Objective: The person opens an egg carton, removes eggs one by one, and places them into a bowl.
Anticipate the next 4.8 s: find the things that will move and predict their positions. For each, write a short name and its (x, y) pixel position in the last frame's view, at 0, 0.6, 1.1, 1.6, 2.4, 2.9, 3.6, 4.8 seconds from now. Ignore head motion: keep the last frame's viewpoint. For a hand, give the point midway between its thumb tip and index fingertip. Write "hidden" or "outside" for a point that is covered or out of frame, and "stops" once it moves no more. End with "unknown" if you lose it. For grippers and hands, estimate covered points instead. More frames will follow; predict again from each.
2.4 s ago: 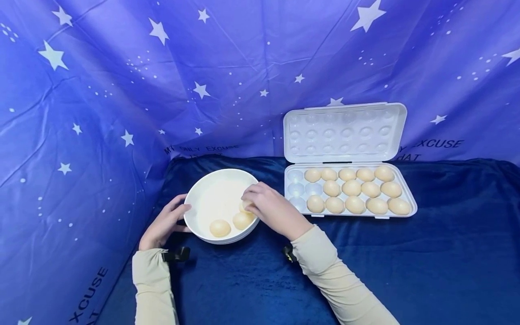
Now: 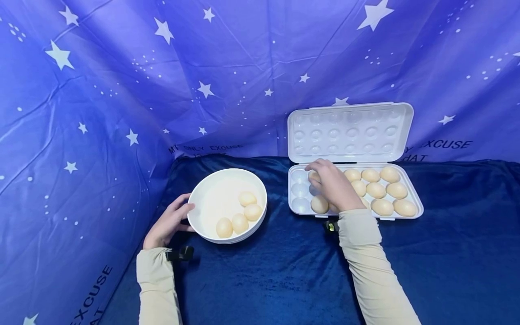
beige egg: (314, 176) (315, 176) (314, 176) (315, 174) (295, 167) (278, 175) (255, 195) (252, 202)
right hand: (315, 174) (321, 176) (321, 175) (321, 174) (298, 166) (280, 174) (258, 198) (260, 192)

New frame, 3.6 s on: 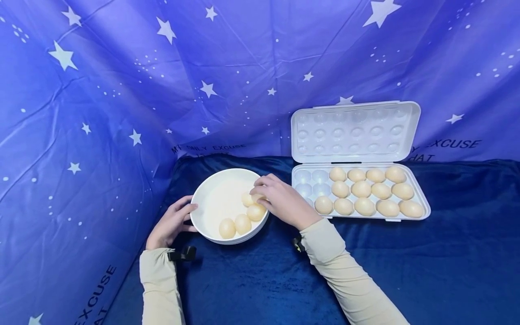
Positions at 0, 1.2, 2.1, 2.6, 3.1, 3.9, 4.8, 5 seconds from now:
right hand: (261, 199) (263, 193) (312, 174) (331, 170) (336, 174) (340, 171) (338, 163) (334, 162)

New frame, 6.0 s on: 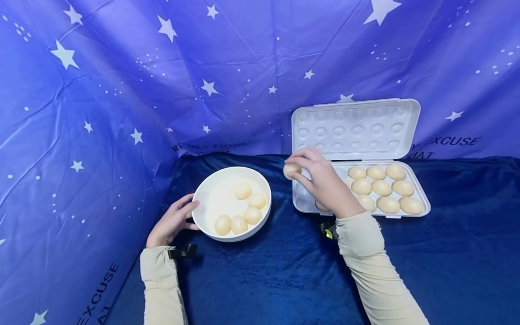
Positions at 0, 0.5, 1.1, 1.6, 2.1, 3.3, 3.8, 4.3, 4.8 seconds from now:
beige egg: (292, 171) (265, 188) (256, 201) (256, 210) (262, 209) stops
beige egg: (340, 186) (340, 186) (340, 186) (340, 186) (340, 186) (340, 186) (340, 185) (339, 180) (324, 170)
right hand: (294, 169) (266, 188) (259, 204) (260, 207) (273, 193) (344, 181) (345, 184) (341, 177) (327, 169)

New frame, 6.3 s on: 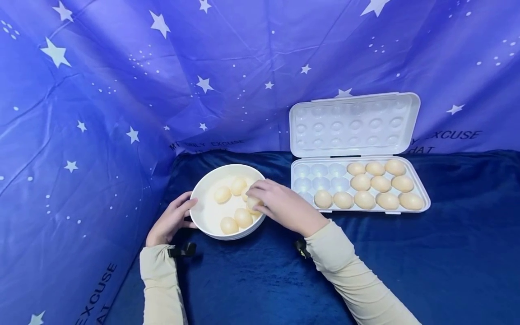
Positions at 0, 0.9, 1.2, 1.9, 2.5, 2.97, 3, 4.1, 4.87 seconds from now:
beige egg: (323, 199) (323, 199) (323, 199) (322, 199) (321, 199) (300, 182) (297, 182) (249, 203) (245, 219)
right hand: (256, 202) (257, 215) (260, 210) (315, 197) (327, 199) (303, 181) (301, 181) (251, 204) (252, 217)

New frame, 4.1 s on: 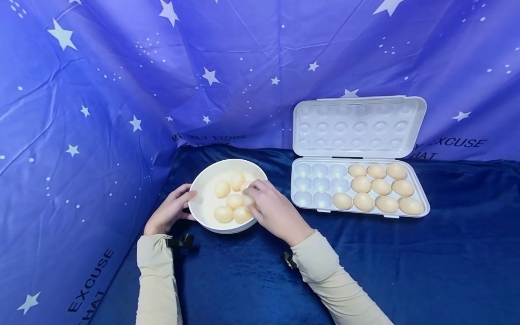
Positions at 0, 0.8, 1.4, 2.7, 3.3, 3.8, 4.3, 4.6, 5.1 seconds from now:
beige egg: (249, 199) (249, 216) (256, 219) stops
beige egg: (342, 201) (342, 201) (342, 201) (342, 201) (343, 200) (344, 199) (332, 188) (318, 181) (295, 182)
right hand: (251, 200) (252, 213) (262, 206) (340, 196) (348, 203) (348, 199) (333, 186) (319, 180) (297, 182)

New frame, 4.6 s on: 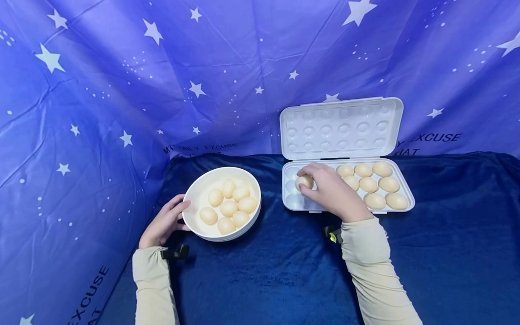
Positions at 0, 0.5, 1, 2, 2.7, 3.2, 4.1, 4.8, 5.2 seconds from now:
beige egg: (305, 182) (283, 184) (252, 196) (243, 216) stops
right hand: (306, 181) (285, 185) (253, 198) (243, 221) (257, 202) (288, 192) (333, 179) (348, 181) (349, 181)

